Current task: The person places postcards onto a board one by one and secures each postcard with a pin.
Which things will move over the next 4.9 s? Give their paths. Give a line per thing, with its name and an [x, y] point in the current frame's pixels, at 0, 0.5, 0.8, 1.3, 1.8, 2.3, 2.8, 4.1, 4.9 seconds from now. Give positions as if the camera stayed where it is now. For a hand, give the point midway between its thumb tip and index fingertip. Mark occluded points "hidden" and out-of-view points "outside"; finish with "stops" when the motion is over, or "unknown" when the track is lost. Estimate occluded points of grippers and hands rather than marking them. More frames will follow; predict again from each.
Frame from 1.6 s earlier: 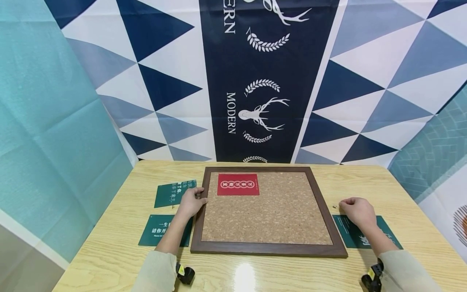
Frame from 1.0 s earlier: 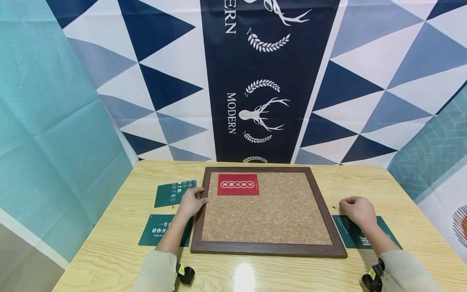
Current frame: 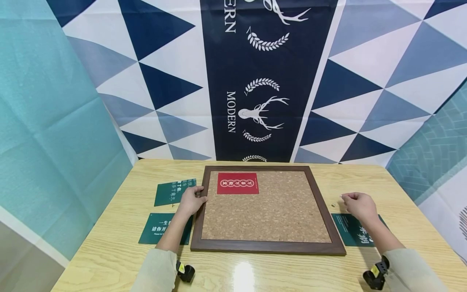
small push pin: [341, 196] [339, 195] [337, 193] [331, 190] [324, 189] [320, 189] [311, 187] [291, 185] [281, 188]
left hand: [213, 192] [213, 192] [213, 192] [213, 192] [214, 192] [213, 189] [216, 185] [230, 181] [238, 184]
right hand: [351, 196] [349, 195] [347, 193] [340, 189] [334, 188] [330, 187] [321, 187] [301, 186] [291, 187]

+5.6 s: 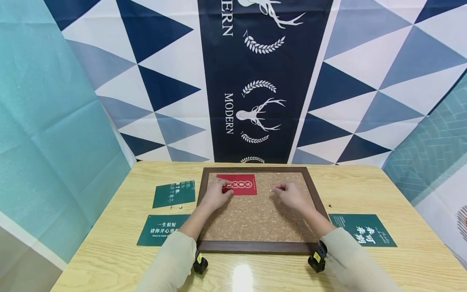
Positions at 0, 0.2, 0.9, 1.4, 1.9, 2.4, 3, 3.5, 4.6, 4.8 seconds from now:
small push pin: [272, 191] [270, 191] [265, 193] [263, 193] [259, 193] [256, 194] stops
right hand: [282, 190] [280, 190] [275, 192] [272, 193] [269, 193] [266, 194] stops

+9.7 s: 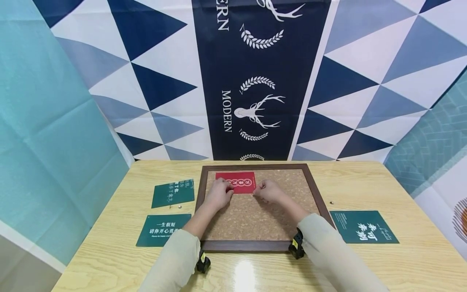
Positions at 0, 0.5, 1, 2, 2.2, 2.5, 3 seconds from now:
left hand: [241, 190] [240, 188] [232, 186] [216, 188] [214, 189] [210, 189] [209, 192]
right hand: [264, 194] [270, 188] [279, 184] [301, 181] [305, 181] [314, 182] [332, 186]

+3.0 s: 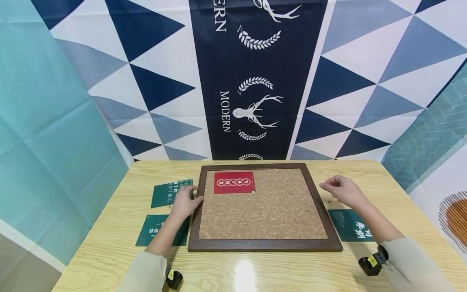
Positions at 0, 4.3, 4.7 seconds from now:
green postcard with large white calligraphy: [361, 225] [366, 220] [366, 216]
right hand: [330, 185] [389, 204] unknown

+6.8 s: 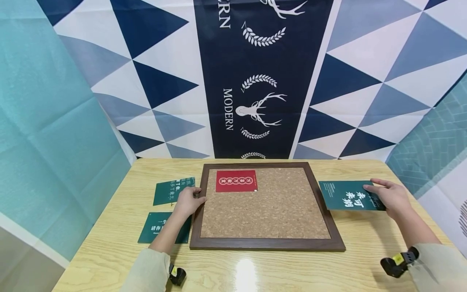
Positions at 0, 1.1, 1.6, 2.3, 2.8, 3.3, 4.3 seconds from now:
green postcard with large white calligraphy: [352, 195] [340, 187] [332, 185] [321, 183] [315, 182] [309, 182] [302, 181]
right hand: [376, 181] [360, 173] [355, 172] [344, 170] [338, 170] [332, 170] [324, 169]

